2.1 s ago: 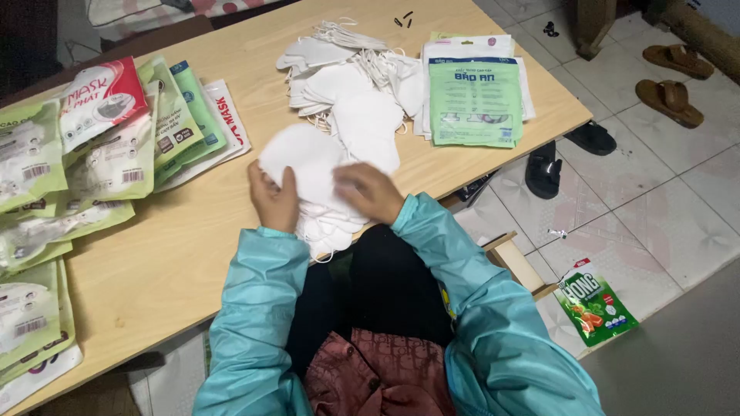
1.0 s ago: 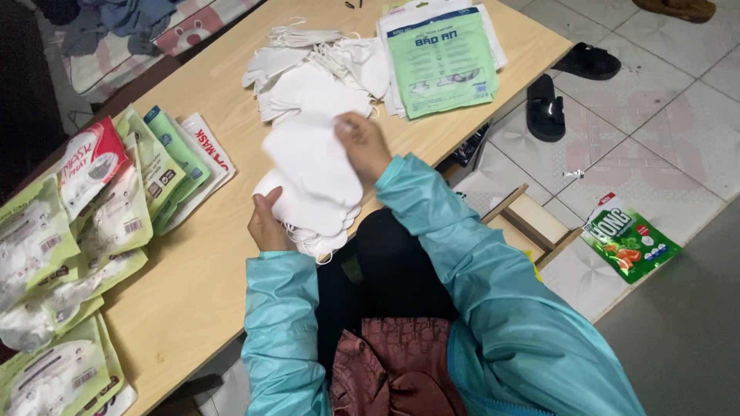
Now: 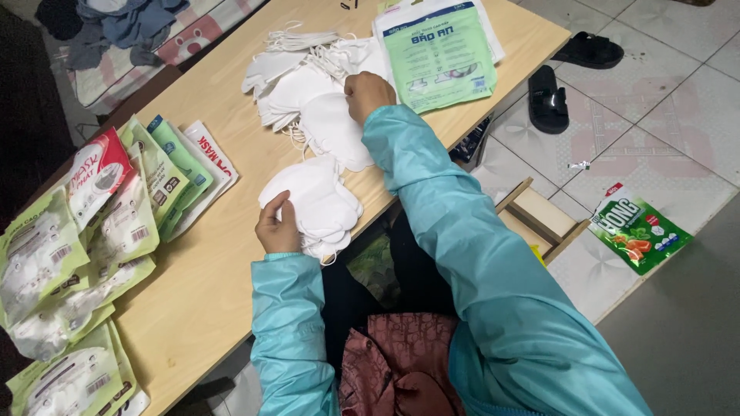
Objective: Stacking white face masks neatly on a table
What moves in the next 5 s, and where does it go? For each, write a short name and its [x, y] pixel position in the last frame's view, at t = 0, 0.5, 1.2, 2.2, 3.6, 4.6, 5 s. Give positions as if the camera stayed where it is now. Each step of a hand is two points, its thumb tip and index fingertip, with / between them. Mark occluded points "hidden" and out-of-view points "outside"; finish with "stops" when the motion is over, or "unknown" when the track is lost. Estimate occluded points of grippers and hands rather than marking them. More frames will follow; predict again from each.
stack of white masks: [314, 210] [314, 210] [314, 210] [314, 210] [314, 210] [310, 218] [309, 165]
white face mask: [335, 127] [333, 133] [325, 109] [309, 201] hidden hidden hidden
white face mask: hidden hidden hidden hidden [296, 174] [287, 190] [270, 190]
left hand: [286, 202]/[286, 193] [287, 203]/[284, 193] [285, 201]/[286, 194] [274, 203]/[278, 204] [263, 198]/[283, 192] [246, 198]/[252, 202] [233, 205]/[233, 200]
right hand: [352, 96]/[347, 96] [351, 113]/[343, 97] [349, 76]/[349, 72] [325, 116]/[325, 107] [307, 150]/[305, 138] [296, 200]/[299, 169] [308, 145]/[314, 116]

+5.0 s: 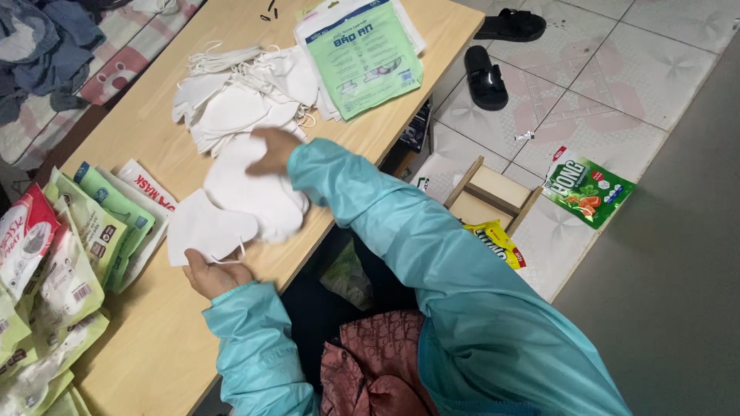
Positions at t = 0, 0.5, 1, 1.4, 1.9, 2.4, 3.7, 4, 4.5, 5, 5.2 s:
stack of white masks: [257, 187] [269, 148] [269, 148] hidden hidden hidden hidden hidden hidden hidden hidden
white face mask: [208, 226] [246, 228] [249, 234] [249, 234] hidden hidden hidden hidden hidden hidden hidden
white face mask: hidden [267, 138] [265, 139] [242, 187] [254, 226] [254, 226] hidden hidden hidden hidden hidden
white face mask: hidden hidden hidden hidden [270, 144] [268, 146] [254, 227] [254, 227] hidden hidden hidden
white face mask: hidden hidden hidden hidden hidden hidden [260, 140] [244, 185] [258, 215] stops
left hand: [181, 246]/[181, 240] [227, 235]/[179, 225] [230, 234]/[222, 220] [198, 230]/[225, 216] [228, 232]/[185, 223] [232, 234]/[224, 222] [228, 230]/[203, 219] [197, 229]/[223, 215] [226, 230]/[215, 226] [231, 232]/[228, 219] [232, 232]/[229, 218]
right hand: [250, 168]/[252, 137] [283, 130]/[282, 106] [281, 117]/[279, 110] [246, 155]/[243, 147] [282, 131]/[284, 99] [281, 118]/[284, 116] [266, 107]/[268, 102] [244, 150]/[245, 144] [282, 133]/[279, 111] [286, 133]/[286, 126] [288, 133]/[288, 120]

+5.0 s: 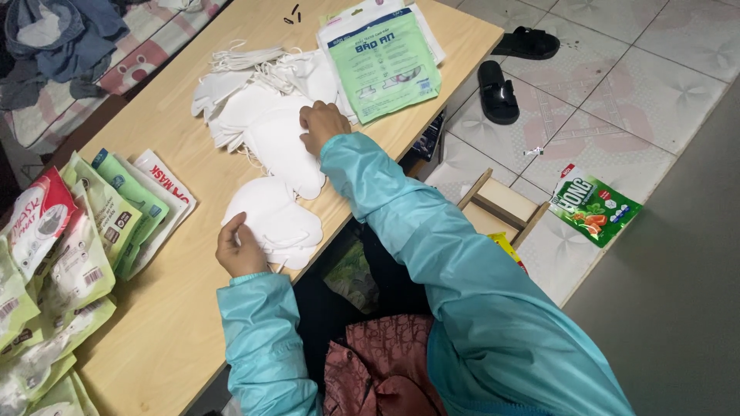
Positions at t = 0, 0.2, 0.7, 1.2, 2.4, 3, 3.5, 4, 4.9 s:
white face mask: [284, 148] [284, 148] [283, 150] [262, 128] hidden hidden hidden hidden hidden
white face mask: hidden hidden hidden hidden [286, 130] [280, 139] [259, 159] [269, 211] [269, 211]
left hand: [243, 228]/[241, 215] [244, 228]/[242, 214] [245, 228]/[244, 215] [244, 227]/[242, 215] [238, 217]/[228, 212] [245, 226]/[234, 213] [215, 222]/[243, 213] [236, 222]/[230, 217] [240, 220]/[233, 216]
right hand: [304, 135]/[304, 128] [305, 135]/[306, 122] [307, 132]/[305, 123] [286, 98]/[289, 88] [255, 187]/[255, 181] [299, 135]/[301, 101] [269, 131]/[267, 122] [295, 126]/[296, 105] [308, 136]/[309, 121]

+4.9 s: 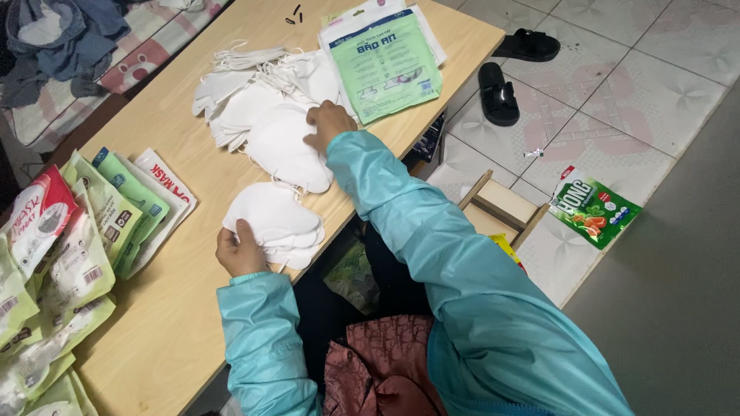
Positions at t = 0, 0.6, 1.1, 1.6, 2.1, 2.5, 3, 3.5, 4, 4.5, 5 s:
white face mask: [286, 146] [284, 144] [271, 201] [265, 206] [265, 206] hidden hidden hidden hidden hidden hidden
white face mask: hidden hidden [286, 127] [284, 149] [269, 153] [273, 200] [275, 200] [275, 200] hidden hidden hidden
white face mask: hidden hidden hidden hidden hidden [286, 130] [279, 144] [278, 90] [280, 192] stops
white face mask: hidden hidden hidden hidden hidden hidden hidden [274, 143] [274, 143] [266, 142] [260, 128]
right hand: [309, 138]/[310, 123] [300, 112]/[300, 112] [270, 167]/[270, 166] [300, 144]/[298, 120] [278, 117]/[281, 109] [263, 170]/[263, 164] [301, 137]/[301, 122] [316, 69]/[315, 70] [296, 125]/[294, 112] [289, 119]/[290, 115] [287, 107]/[294, 102]

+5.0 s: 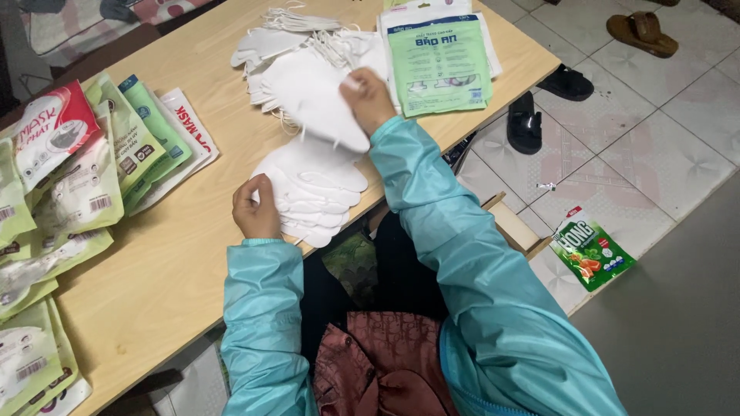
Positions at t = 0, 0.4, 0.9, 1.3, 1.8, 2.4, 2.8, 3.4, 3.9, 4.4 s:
white face mask: [314, 98] [304, 170] [290, 133] [309, 112] [263, 120] [245, 129] [248, 129] hidden hidden hidden
stack of white masks: [310, 200] [310, 200] [300, 153] [315, 123] [300, 121] stops
white face mask: hidden hidden hidden hidden hidden [303, 109] [304, 112] [271, 125] [258, 124] [251, 123]
white face mask: hidden hidden hidden hidden hidden hidden hidden hidden [305, 115] [301, 75]
left hand: [263, 179]/[263, 176] [274, 175]/[246, 165] [276, 140]/[242, 113] [296, 112]/[274, 95] [245, 111]/[234, 108] [231, 117]/[207, 111] [219, 128]/[175, 107] [248, 107]/[241, 102] [224, 119]/[212, 108] [215, 116]/[212, 107]
right hand: [339, 84]/[347, 81] [315, 160]/[322, 140] [310, 114]/[307, 105] [331, 93]/[334, 89] [284, 94]/[283, 86] [308, 100]/[309, 73] [313, 83]/[318, 76] [280, 82]/[286, 81] [314, 112]/[316, 91] [331, 40]/[335, 45]

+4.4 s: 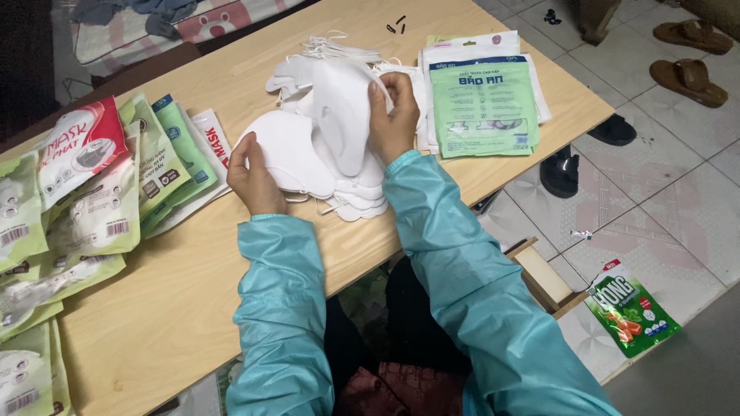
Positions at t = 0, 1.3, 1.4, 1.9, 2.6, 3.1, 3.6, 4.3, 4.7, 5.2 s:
white face mask: [342, 113] [285, 154] [287, 154] hidden hidden hidden hidden hidden hidden hidden
white face mask: hidden [349, 99] [343, 102] [296, 143] [291, 141] [291, 141] [291, 141] [291, 157] hidden hidden
white face mask: hidden hidden hidden [353, 157] [353, 157] [350, 157] [350, 157] [331, 130] [332, 135] [335, 119]
left hand: [253, 144]/[251, 135] [252, 150]/[246, 134] [250, 141]/[249, 132] [266, 146]/[242, 130] [262, 144]/[254, 135] [261, 145]/[254, 136] [260, 146]/[254, 136] [271, 134]/[275, 129] [296, 136]/[303, 134] [295, 135]/[298, 136]
right hand: [375, 83]/[379, 87] [386, 80]/[388, 81] [377, 83]/[380, 82] [350, 135]/[358, 113] [352, 140]/[353, 134] [351, 136]/[351, 125] [353, 133]/[354, 130] [365, 91]/[366, 84] [354, 106]/[353, 102] [377, 89]/[377, 86]

